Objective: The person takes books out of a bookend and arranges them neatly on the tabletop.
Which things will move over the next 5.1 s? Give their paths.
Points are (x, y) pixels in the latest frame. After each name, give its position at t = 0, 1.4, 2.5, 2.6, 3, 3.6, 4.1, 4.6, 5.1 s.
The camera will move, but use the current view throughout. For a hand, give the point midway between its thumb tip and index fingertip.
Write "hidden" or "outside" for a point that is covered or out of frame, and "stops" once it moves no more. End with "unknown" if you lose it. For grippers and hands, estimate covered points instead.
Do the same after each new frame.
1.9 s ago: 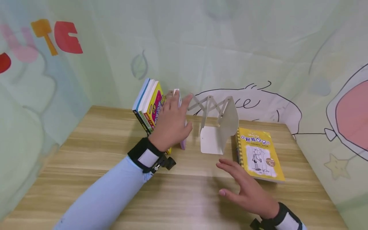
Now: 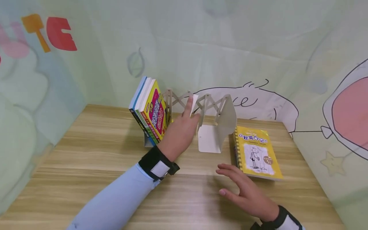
purple book with a sea picture: (191, 118) (193, 154) (219, 178) (227, 171) (265, 148) (258, 150) stops
left hand: (190, 120) (180, 163) (188, 184) (186, 180) (182, 177) (180, 178) (182, 178) (180, 169) (180, 167)
right hand: (210, 180) (216, 171) (229, 176) (236, 171) (268, 153) (266, 151) (266, 153) (243, 156) (206, 168)

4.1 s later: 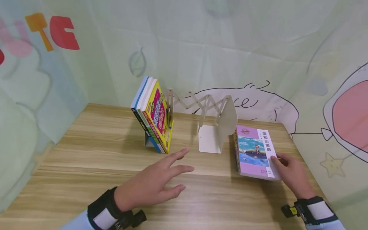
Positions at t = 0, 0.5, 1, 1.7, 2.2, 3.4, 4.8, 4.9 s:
yellow English reading book with a pink title: (158, 116) (158, 116) (158, 116) (158, 116) (158, 116) (172, 119) (175, 123) (175, 125)
left hand: (182, 178) (180, 168) (181, 167) (172, 132) (152, 105) (172, 107) (176, 136) (177, 140)
right hand: (266, 154) (243, 156) (206, 168) (201, 172) (204, 173) (206, 174) (209, 180) (209, 180)

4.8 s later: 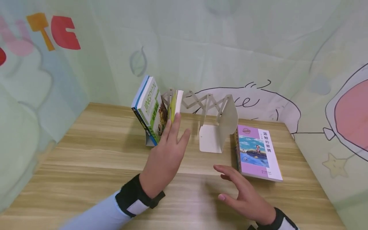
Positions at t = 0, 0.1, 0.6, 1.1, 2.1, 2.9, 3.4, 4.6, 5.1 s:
yellow English reading book with a pink title: (174, 122) (175, 124) (167, 133) (179, 173) (213, 187) (267, 153) (260, 154) stops
left hand: (176, 135) (177, 139) (160, 143) (163, 165) (176, 165) (172, 165) (172, 167) (176, 168) (177, 169)
right hand: (209, 179) (209, 179) (211, 178) (212, 176) (231, 176) (280, 153) (274, 151) (250, 151) (269, 153)

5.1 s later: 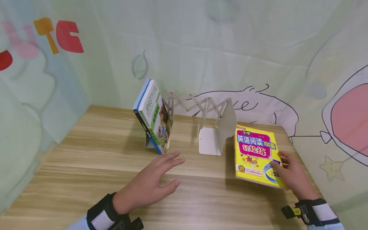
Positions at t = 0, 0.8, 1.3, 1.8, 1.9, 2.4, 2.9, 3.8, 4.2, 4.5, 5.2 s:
yellow English reading book with a pink title: (258, 155) (267, 152) (266, 171) (236, 185) (230, 188) (199, 196) (190, 200) stops
left hand: (176, 169) (177, 170) (177, 169) (176, 169) (176, 169) (175, 169) (175, 170) (179, 163) (167, 138) (154, 110) (153, 111)
right hand: (267, 155) (280, 158) (281, 177) unknown

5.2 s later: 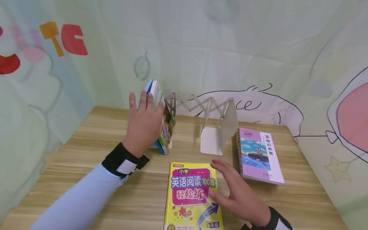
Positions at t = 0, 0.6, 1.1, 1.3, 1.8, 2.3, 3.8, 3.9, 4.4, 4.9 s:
white and green JINGDIAN book: (162, 118) (170, 116) (168, 118) (165, 120) (160, 130) (174, 165) (192, 196) stops
left hand: (155, 112) (167, 122) (165, 133) (159, 133) (146, 136) (152, 149) (168, 154) (168, 155) stops
right hand: (202, 175) (203, 176) (208, 173) (209, 172) (214, 170) (214, 167) (205, 185) (200, 193) (187, 220) (186, 219)

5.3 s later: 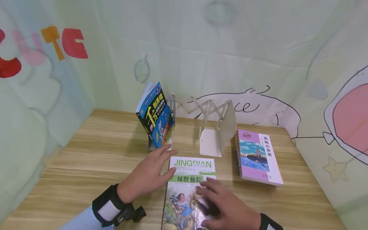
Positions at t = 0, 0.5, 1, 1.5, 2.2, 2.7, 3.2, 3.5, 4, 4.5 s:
blue and black book with a cartoon rabbit: (156, 116) (156, 116) (156, 116) (160, 118) (161, 119) (161, 122) (156, 131) (171, 158) (186, 191) (191, 194)
left hand: (171, 159) (174, 162) (160, 131) (146, 105) (156, 115) (153, 129) (140, 138) (151, 158) (169, 166) (168, 154)
right hand: (192, 204) (209, 174) (208, 174) (207, 177) (208, 178) (210, 178) (212, 176) (211, 173) (207, 186) (206, 191)

